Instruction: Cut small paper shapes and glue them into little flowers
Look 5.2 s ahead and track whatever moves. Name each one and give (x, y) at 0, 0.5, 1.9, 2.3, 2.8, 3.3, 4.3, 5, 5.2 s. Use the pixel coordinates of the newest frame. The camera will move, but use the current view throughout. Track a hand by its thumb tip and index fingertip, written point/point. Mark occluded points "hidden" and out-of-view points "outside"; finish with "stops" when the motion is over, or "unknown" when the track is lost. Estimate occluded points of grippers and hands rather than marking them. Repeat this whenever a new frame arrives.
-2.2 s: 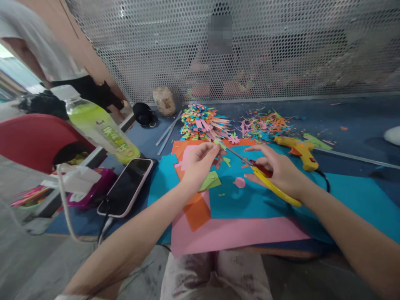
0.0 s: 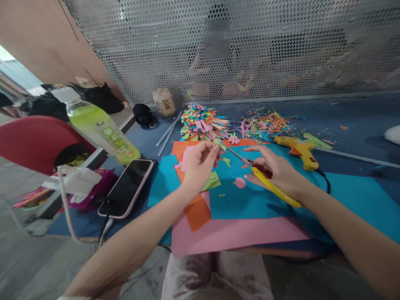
small green paper cutout: (221, 145) (222, 147) (226, 150) (218, 143) (219, 144) (221, 147) (228, 162) (216, 152) (215, 152)
left hand: (221, 146)/(220, 151) (222, 147)/(221, 151) (225, 149)/(223, 154) (219, 144)/(217, 148) (220, 145)/(219, 150) (221, 147)/(220, 151) (228, 169)/(225, 169) (208, 164)/(218, 150) (209, 167)/(216, 156)
right hand: (245, 177)/(244, 155) (244, 177)/(243, 154) (245, 174)/(245, 154) (246, 173)/(244, 153) (245, 175)/(243, 154) (246, 172)/(245, 153) (249, 170)/(249, 150) stops

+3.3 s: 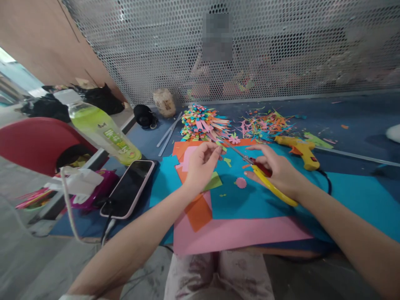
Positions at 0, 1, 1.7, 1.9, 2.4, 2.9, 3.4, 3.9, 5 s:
small green paper cutout: (222, 148) (229, 162) (217, 153) stops
left hand: (221, 148)/(220, 151) (229, 169)/(226, 169) (208, 164)/(219, 150) (209, 167)/(217, 156) (211, 169)/(219, 156) (214, 174)/(223, 163) (212, 175)/(222, 165) (219, 179)/(229, 168) (278, 258)/(307, 259)

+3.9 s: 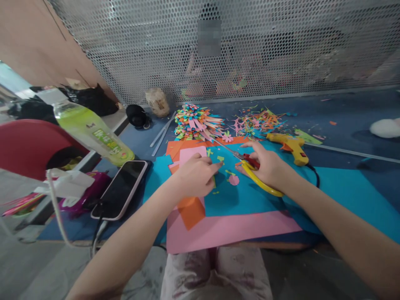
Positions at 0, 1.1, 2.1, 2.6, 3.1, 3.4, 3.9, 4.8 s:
left hand: (212, 177)/(222, 165) (266, 251)/(293, 250) (253, 244)/(280, 221) (244, 242)/(260, 193) (251, 250)/(269, 206) (267, 252)/(279, 210) (263, 274)/(298, 266) (219, 190)/(223, 157)

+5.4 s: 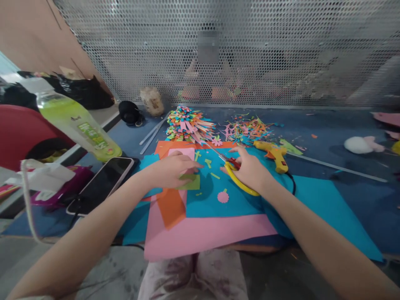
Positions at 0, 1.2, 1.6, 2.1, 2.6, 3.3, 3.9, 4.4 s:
yellow and red handled scissors: (231, 169) (232, 167) (231, 166) (229, 167) (225, 170) (223, 181) (232, 174) (226, 180)
small green paper cutout: (198, 155) (197, 155) (192, 160) (199, 159) (212, 173) (211, 184) (199, 161) (196, 160)
left hand: (193, 182)/(202, 171) (193, 166)/(198, 157) (190, 155)/(188, 155) (199, 161)/(192, 160) (212, 175)/(208, 169) (209, 183)/(209, 185) (196, 161)/(195, 165) (194, 158)/(192, 165)
right hand: (223, 168)/(230, 154) (224, 164)/(231, 150) (224, 165)/(229, 150) (218, 170)/(224, 151) (215, 179)/(218, 156) (218, 189)/(213, 161) (219, 178)/(222, 154) (214, 184)/(217, 161)

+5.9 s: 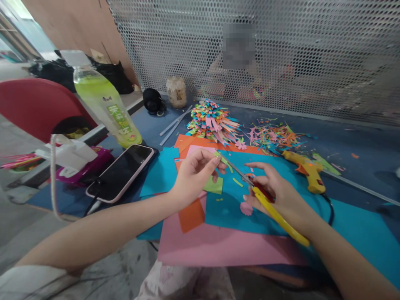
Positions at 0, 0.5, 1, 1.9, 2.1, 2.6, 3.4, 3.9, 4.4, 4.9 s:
small green paper cutout: (221, 157) (220, 156) (222, 158) (222, 159) (222, 159) (223, 159) (227, 165) (219, 155) stops
left hand: (222, 157)/(218, 164) (222, 157)/(217, 162) (223, 157)/(219, 164) (224, 159)/(219, 166) (223, 159)/(219, 165) (223, 159)/(220, 166) (228, 164)/(222, 169) (220, 155)/(215, 162) stops

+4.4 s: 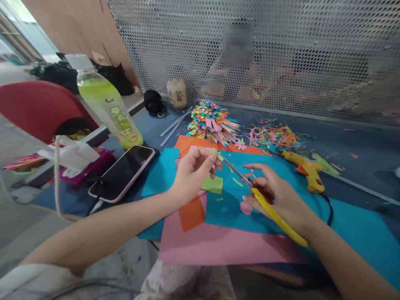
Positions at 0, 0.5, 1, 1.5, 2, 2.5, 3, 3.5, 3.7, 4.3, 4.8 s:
yellow and red handled scissors: (257, 193) (258, 193) (257, 193) (257, 193) (257, 193) (256, 193) (256, 193) (257, 187) (259, 182) stops
small green paper cutout: (219, 155) (219, 155) (219, 156) (219, 156) (220, 156) (221, 158) (221, 158) (229, 167) (232, 179) (219, 156) (220, 156)
left hand: (220, 155)/(214, 161) (220, 155)/(214, 162) (221, 156)/(216, 162) (220, 156)/(216, 162) (221, 156)/(216, 162) (223, 158)/(218, 166) (222, 158)/(217, 165) (230, 165)/(222, 171) (232, 180)/(230, 181) (211, 166)/(220, 162) (216, 168)/(210, 172)
right hand: (242, 193)/(244, 170) (243, 194)/(243, 170) (241, 194)/(243, 171) (242, 194)/(243, 172) (243, 194)/(243, 173) (241, 194)/(242, 171) (242, 194)/(243, 172) (244, 190)/(246, 169) (245, 185)/(250, 166) (249, 183)/(253, 163) (249, 184)/(250, 165)

